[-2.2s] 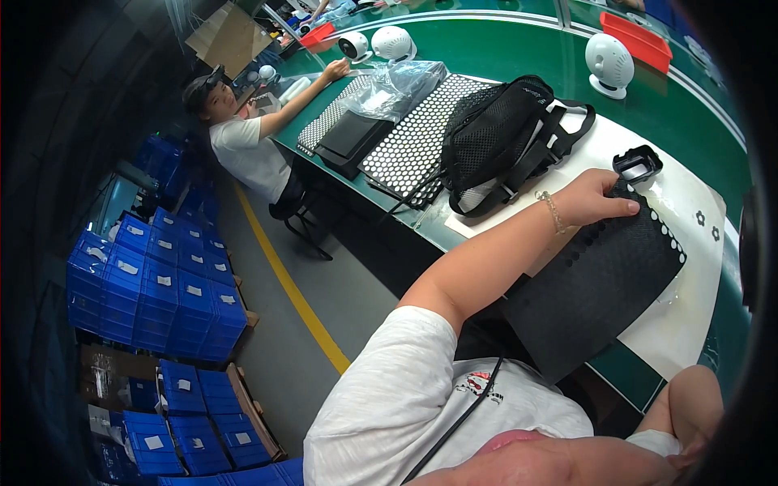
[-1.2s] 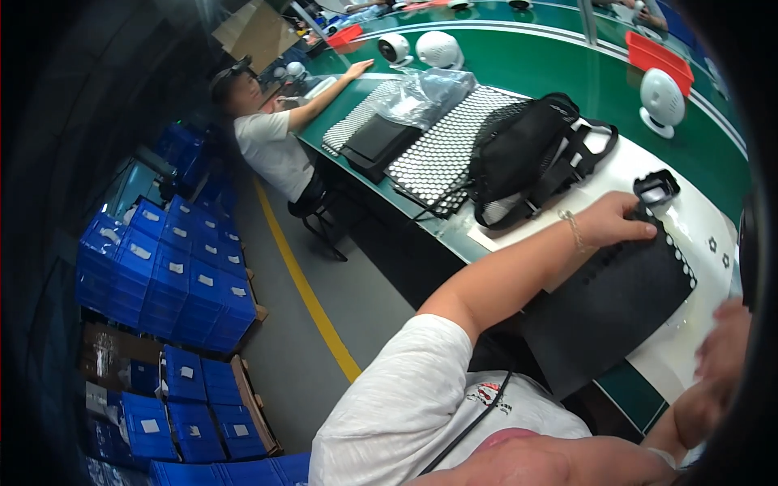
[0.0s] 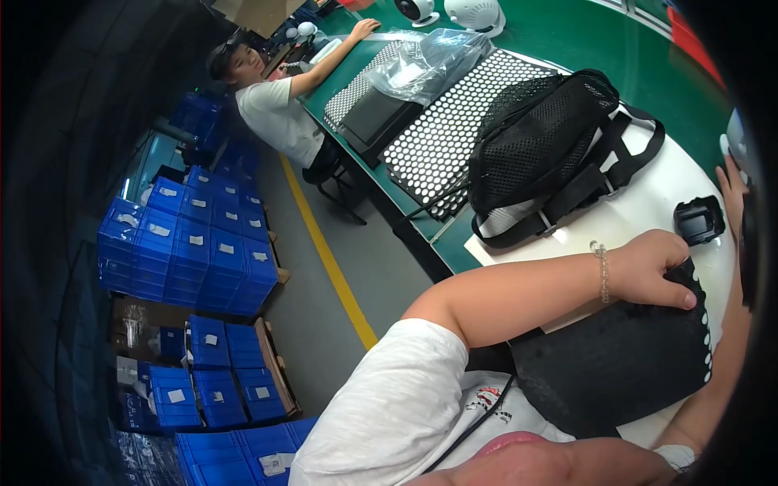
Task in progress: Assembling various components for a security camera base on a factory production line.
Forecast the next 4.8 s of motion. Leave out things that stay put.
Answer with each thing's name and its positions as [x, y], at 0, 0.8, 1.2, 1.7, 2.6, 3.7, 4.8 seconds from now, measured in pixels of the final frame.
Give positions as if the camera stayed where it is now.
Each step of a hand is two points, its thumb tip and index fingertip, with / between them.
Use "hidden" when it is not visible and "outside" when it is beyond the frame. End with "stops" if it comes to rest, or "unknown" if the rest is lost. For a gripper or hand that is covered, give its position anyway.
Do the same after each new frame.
black sheet of adhesive pads: [617, 358] [627, 356] [638, 372] [629, 390] [643, 371] [627, 387] [596, 438]
white camera unit with ring base: hidden hidden [737, 266] [719, 244] [705, 204] [711, 236] [703, 358]
left hand: [681, 308]/[665, 277] [685, 289]/[688, 280] [679, 263]/[701, 243] [667, 310]/[690, 289] [671, 293]/[679, 270] [666, 318]/[681, 296] [613, 417]/[620, 405]

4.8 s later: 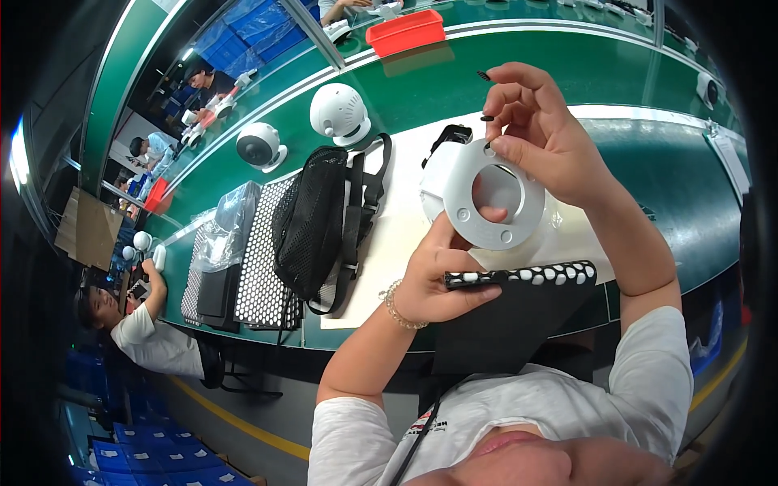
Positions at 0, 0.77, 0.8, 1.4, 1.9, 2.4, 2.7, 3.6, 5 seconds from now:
white camera unit with ring base: [480, 192] [478, 188] [480, 188] [470, 187] [468, 183] [476, 187] [479, 187] [469, 183] [472, 179]
small round black pad: [489, 146] [485, 147] [488, 145] hidden hidden [496, 147] [497, 148] [483, 138] [472, 137]
small round black pad: [487, 118] [472, 168] [472, 170] [458, 210] [454, 200] [460, 205] [462, 205] [452, 199] [440, 195]
small round black pad: [484, 75] [492, 92] [499, 97] [445, 180] [474, 211] [497, 239] [498, 237] [496, 227] [485, 222]
left hand: [494, 293]/[484, 284] [490, 288]/[484, 271] [493, 287]/[486, 272] [495, 289]/[482, 269] [485, 289]/[477, 263] [488, 289]/[483, 272] [489, 290]/[484, 276] [485, 288]/[475, 278] [485, 275]/[476, 261]
right hand: [503, 144]/[489, 77] [513, 162]/[495, 102] [515, 159]/[504, 103] [480, 207]/[459, 184] [499, 227]/[485, 211] [518, 231]/[516, 225] [540, 243]/[518, 234] [512, 230]/[515, 226] [525, 165]/[523, 160]

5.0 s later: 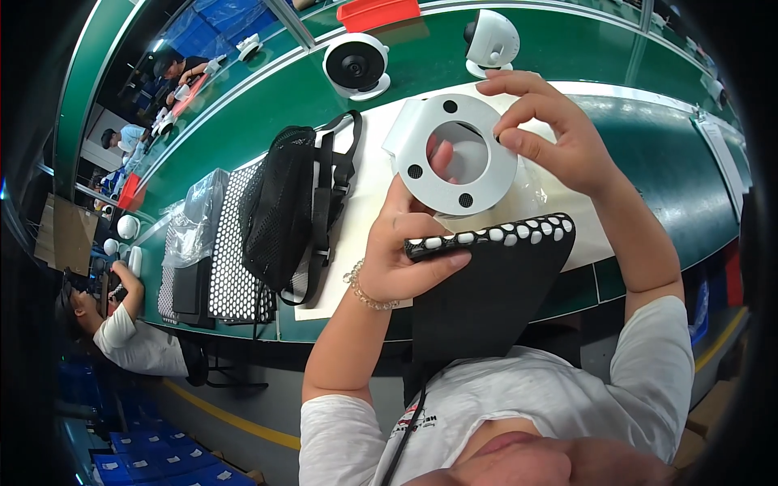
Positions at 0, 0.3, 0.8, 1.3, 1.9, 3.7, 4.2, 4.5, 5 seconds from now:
black sheet of adhesive pads: [484, 289] [485, 286] [485, 300] [487, 294] [474, 297] [473, 296] [470, 300] [464, 291] [445, 257]
white camera unit with ring base: [450, 152] [445, 148] [495, 115] [590, 41] [574, 57] hidden hidden hidden hidden
white camera unit with ring base: [491, 43] [491, 43] [491, 43] [491, 43] [491, 43] hidden [400, 156] [396, 155] [371, 132]
left hand: [467, 258]/[457, 242] [462, 254]/[449, 240] [479, 279]/[469, 266] [480, 277]/[474, 265] [492, 251]/[473, 231] [489, 237]/[490, 210] [485, 250]/[482, 219] [471, 237]/[467, 207] [428, 196]/[418, 151]
right hand: [509, 137]/[506, 132] [513, 150]/[506, 130] [548, 74]/[532, 80] [586, 70]/[587, 68] [599, 80]/[597, 70] unknown

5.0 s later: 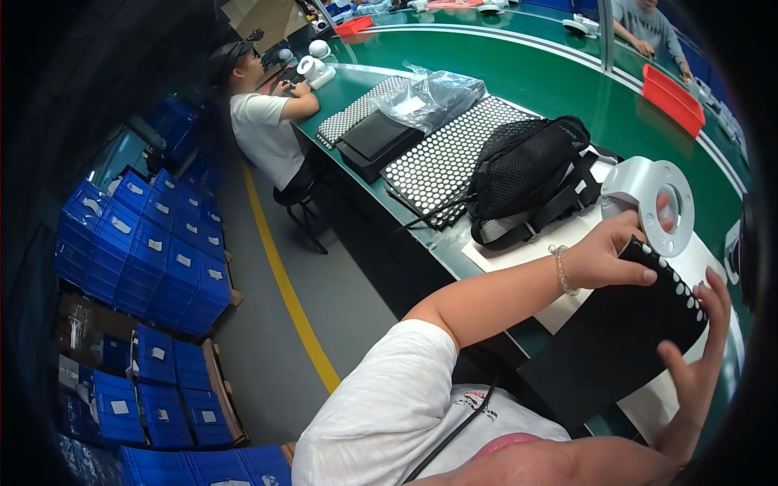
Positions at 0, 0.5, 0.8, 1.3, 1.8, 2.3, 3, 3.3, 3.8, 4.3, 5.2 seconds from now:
black sheet of adhesive pads: [614, 330] [632, 327] [636, 329] [639, 322] [631, 316] [625, 314] [625, 312] [627, 311] [625, 309] [626, 310] [631, 308]
white camera unit with ring base: [648, 204] [642, 203] [658, 203] [663, 201] [652, 196] [639, 189] stops
left hand: [647, 286]/[665, 254] [641, 296]/[658, 253] [647, 282]/[667, 242] [644, 273]/[658, 246] [635, 263]/[652, 204] [650, 267]/[664, 235] unknown
right hand: [665, 348]/[704, 285] [695, 300]/[700, 282] [694, 304]/[696, 292] [685, 299]/[691, 282] [695, 294]/[702, 278] [707, 291]/[709, 277] [718, 286]/[726, 260] [714, 288]/[718, 268] [714, 286]/[717, 268] [712, 291]/[715, 275] [724, 305]/[728, 290]

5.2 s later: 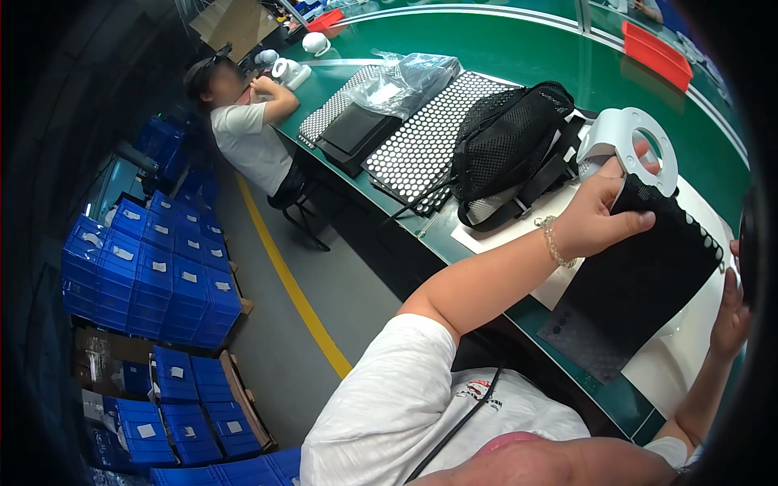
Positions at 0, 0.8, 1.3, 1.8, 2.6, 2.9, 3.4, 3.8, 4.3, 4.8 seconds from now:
black sheet of adhesive pads: [632, 279] [625, 289] [623, 293] [623, 294] [623, 297] [619, 313] [618, 335] [612, 346] [611, 343] [602, 344]
white camera unit with ring base: [628, 152] [631, 161] [631, 162] [632, 163] [634, 163] [650, 178] [671, 220] [673, 239] [669, 231] [664, 224]
small round black pad: hidden hidden hidden hidden hidden hidden hidden [735, 167] [704, 196] [685, 204]
left hand: [648, 230]/[660, 199] [650, 253]/[665, 217] [650, 253]/[665, 223] [648, 255]/[664, 227] [649, 261]/[665, 228] [645, 277]/[669, 244] [629, 309]/[632, 301] [625, 332]/[622, 312] [624, 323]/[636, 315] [616, 322]/[631, 304]
right hand: [731, 265]/[734, 249] [699, 248]/[730, 199] [692, 253]/[717, 207] [689, 252]/[711, 210] [688, 266]/[706, 239] [731, 260]/[738, 240] unknown

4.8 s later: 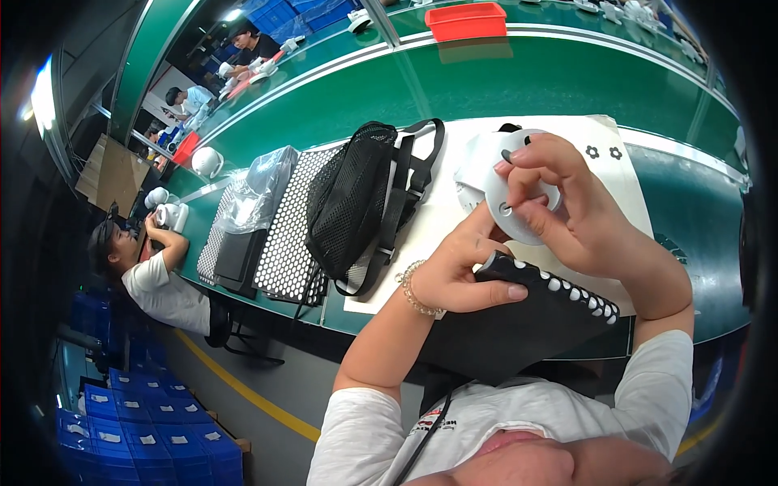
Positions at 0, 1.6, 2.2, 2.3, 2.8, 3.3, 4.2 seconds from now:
small round black pad: hidden [542, 138] [534, 136] [532, 135] [525, 134] stops
small round black pad: [507, 156] hidden hidden hidden [501, 155] [486, 186] [491, 174]
left hand: [515, 298]/[517, 276] [525, 290]/[528, 259] [534, 299]/[543, 262] [536, 298]/[547, 261] [521, 296]/[518, 273] [512, 297]/[512, 267] [519, 297]/[517, 272]
right hand: [525, 217]/[520, 152] [539, 214]/[514, 196] [555, 203]/[522, 189] [561, 200]/[531, 182] [538, 203]/[510, 162] [529, 217]/[500, 192] [530, 203]/[504, 181]

